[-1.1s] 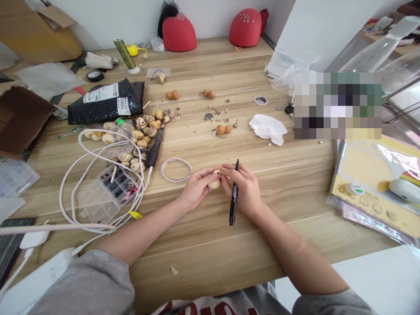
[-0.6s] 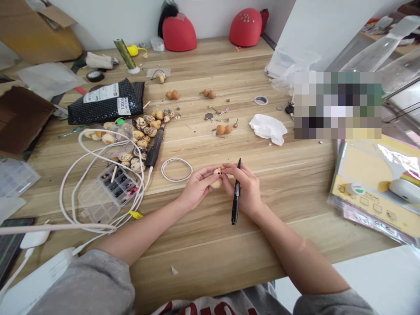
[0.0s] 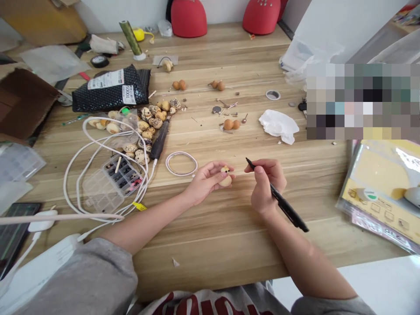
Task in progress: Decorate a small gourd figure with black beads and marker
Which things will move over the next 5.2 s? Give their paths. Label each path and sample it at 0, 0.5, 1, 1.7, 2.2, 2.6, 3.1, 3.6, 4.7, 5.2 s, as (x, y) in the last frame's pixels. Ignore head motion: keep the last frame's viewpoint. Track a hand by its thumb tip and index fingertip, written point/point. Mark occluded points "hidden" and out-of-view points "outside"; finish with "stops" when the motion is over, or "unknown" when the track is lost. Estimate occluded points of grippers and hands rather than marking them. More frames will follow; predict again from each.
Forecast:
black marker pen: (278, 196) (281, 195) (284, 192) (253, 191) (242, 194) stops
right hand: (258, 167)/(253, 167) (249, 167)/(253, 177) (246, 167)/(253, 186) (231, 174)/(238, 175) (232, 178)/(231, 186) (233, 178)/(231, 188) (235, 178)/(238, 190) stops

